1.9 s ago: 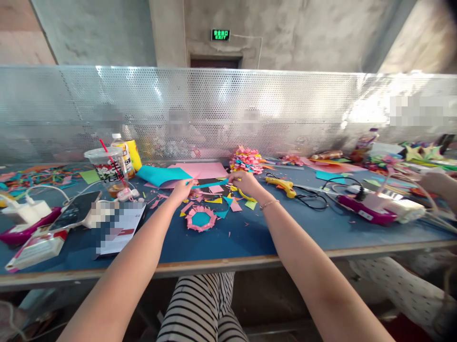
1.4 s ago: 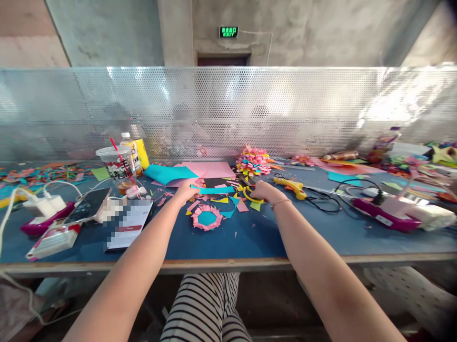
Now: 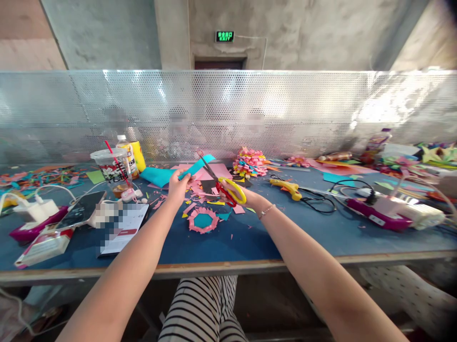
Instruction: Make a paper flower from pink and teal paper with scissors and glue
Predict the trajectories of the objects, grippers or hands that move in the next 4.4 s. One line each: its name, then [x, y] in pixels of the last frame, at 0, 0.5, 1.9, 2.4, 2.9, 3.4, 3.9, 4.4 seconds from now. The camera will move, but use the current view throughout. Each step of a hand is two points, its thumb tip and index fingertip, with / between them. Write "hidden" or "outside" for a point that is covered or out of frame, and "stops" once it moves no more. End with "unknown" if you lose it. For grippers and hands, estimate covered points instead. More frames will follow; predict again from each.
teal paper strip: [196, 167] [193, 172] [206, 169] [204, 175] [201, 179] [197, 179] [199, 179] [195, 178]
yellow and red scissors: [224, 186] [224, 186] [225, 186] [226, 188] [231, 189] [237, 197] stops
yellow hot glue gun: [287, 187] [287, 187] [287, 187] [287, 187] [287, 187] [287, 187] [283, 185] [249, 167]
left hand: [191, 173]/[188, 171] [193, 175]/[189, 172] [196, 178]/[194, 174] [199, 181]/[197, 176] [198, 181]/[196, 177] [199, 180]/[192, 181] stops
right hand: [221, 183]/[224, 189] [220, 184]/[224, 191] [220, 190]/[222, 187] [218, 183]/[226, 190] [227, 188]/[236, 187] [254, 181]/[258, 175] [279, 190]/[287, 189] [250, 177]/[252, 173]

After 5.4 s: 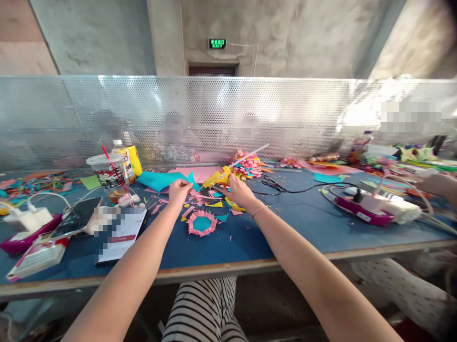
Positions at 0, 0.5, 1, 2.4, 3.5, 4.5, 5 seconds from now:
teal paper strip: [193, 181] [193, 181] [194, 179] [208, 183] [210, 183] [206, 181] [203, 183]
yellow hot glue gun: [220, 177] [223, 176] [248, 186] stops
left hand: [193, 183]/[188, 185] [193, 182]/[187, 184] [196, 182]/[189, 183] [207, 186]/[210, 184] [211, 187]/[210, 187] [207, 186]/[204, 188] [203, 185]/[200, 188]
right hand: [224, 187]/[225, 182] [227, 186]/[229, 181] [247, 189]/[252, 183] [213, 185]/[214, 189] [211, 184]/[216, 186] [231, 181]/[235, 183] [245, 191]/[253, 190]

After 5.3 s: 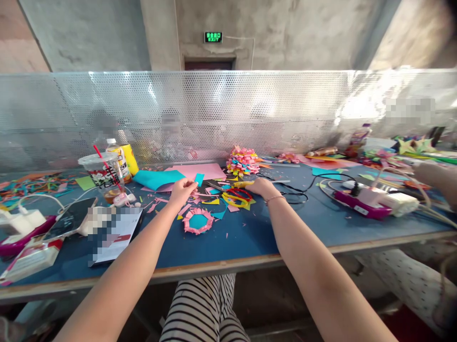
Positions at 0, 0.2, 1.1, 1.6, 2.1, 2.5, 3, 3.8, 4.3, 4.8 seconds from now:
teal paper strip: [199, 180] [199, 182] [203, 187] [200, 185] [198, 180] [199, 178] [205, 178] [219, 180] [219, 181] [215, 183]
yellow hot glue gun: [246, 184] [242, 182] [225, 169] [226, 169] [245, 172] [256, 182] [261, 184] stops
pink and teal paper flower: [198, 221] [198, 221] [198, 221] [198, 221] [198, 221] [198, 221] [198, 221] [201, 206] [206, 197] [207, 199]
left hand: [199, 183]/[196, 185] [199, 184]/[196, 186] [202, 188]/[198, 191] [199, 185]/[196, 187] [200, 184]/[194, 184] [199, 183]/[195, 183] [206, 185]/[200, 185] [203, 197]/[198, 194] [206, 190]/[203, 186] [208, 191]/[205, 189]

